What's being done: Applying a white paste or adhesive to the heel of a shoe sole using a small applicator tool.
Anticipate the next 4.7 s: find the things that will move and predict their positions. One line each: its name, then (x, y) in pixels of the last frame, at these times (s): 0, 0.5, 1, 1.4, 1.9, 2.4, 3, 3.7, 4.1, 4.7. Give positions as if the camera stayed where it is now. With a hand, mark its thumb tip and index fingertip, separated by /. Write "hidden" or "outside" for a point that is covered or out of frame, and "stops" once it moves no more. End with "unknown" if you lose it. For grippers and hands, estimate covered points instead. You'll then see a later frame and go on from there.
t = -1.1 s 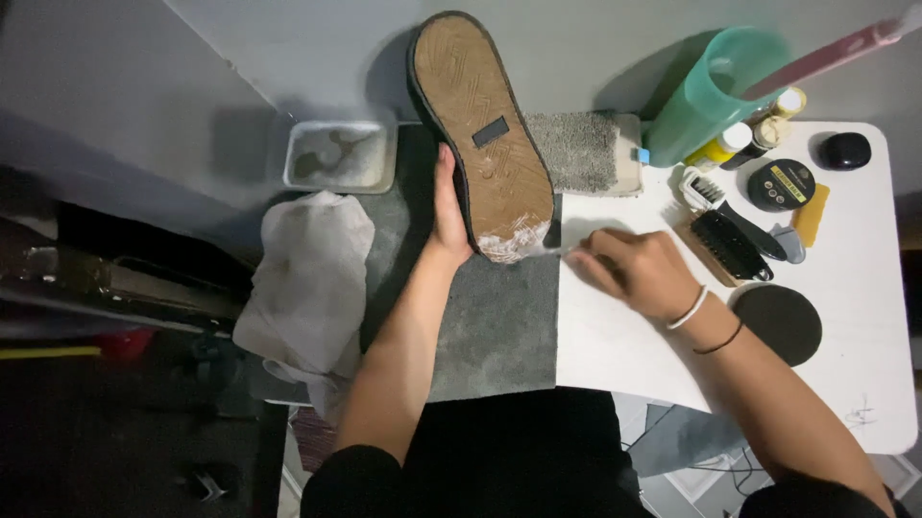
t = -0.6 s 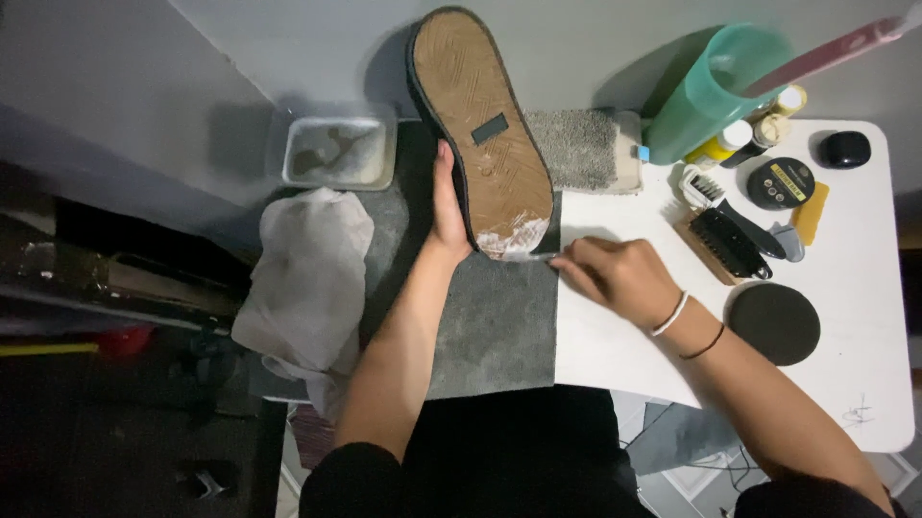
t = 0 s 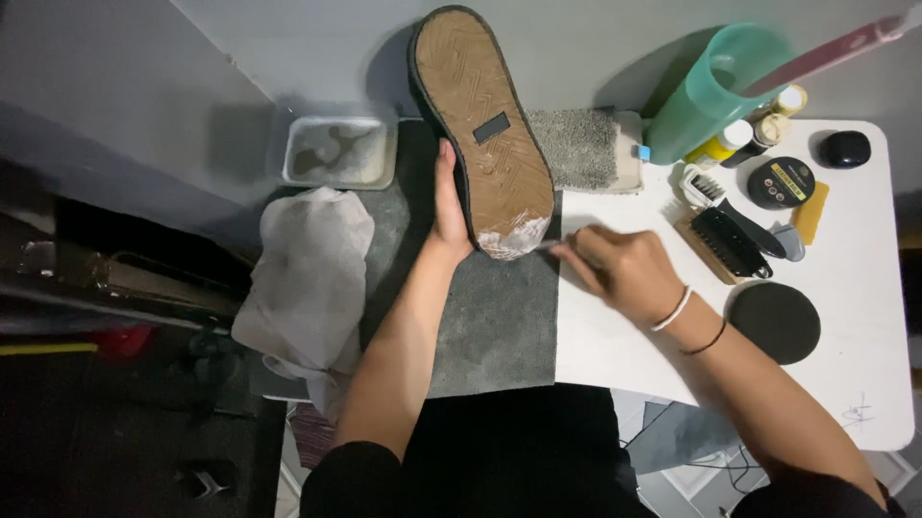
small clear toothbrush: (542, 246) (531, 251) (528, 257) (522, 248) (523, 249) (536, 238) (542, 236) (546, 261) (581, 222) (569, 237)
right hand: (556, 251)/(580, 262) (545, 251)/(562, 262) (541, 261)/(556, 273) (532, 253)/(546, 264) (536, 252)/(555, 262) (550, 242)/(569, 254) (556, 245)/(573, 250) (559, 266)/(578, 273) (597, 230)/(615, 235) (588, 244)/(603, 246)

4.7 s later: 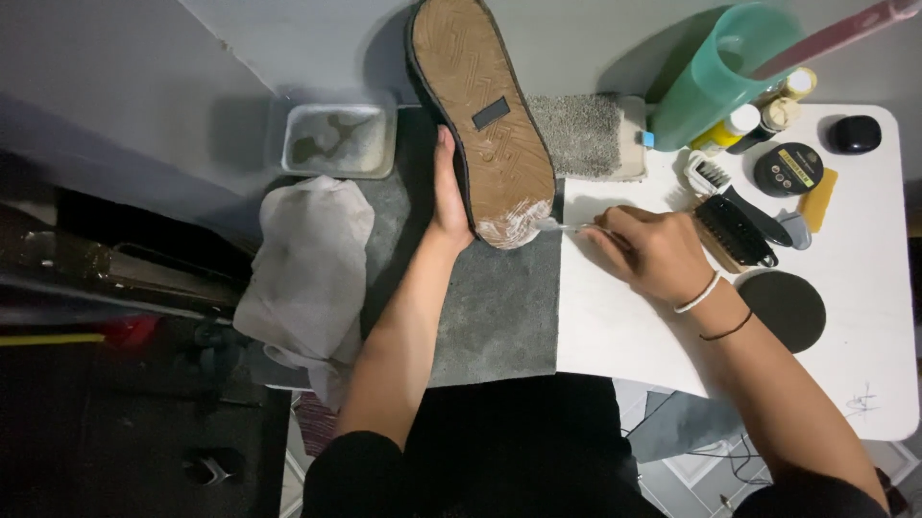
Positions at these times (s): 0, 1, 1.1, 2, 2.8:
small clear toothbrush: (571, 227) (569, 225) (551, 249) (581, 215) (559, 231)
right hand: (590, 234)/(604, 237) (587, 233)/(599, 232) (567, 250)/(580, 258) (603, 223)/(616, 225) (576, 239)/(589, 238)

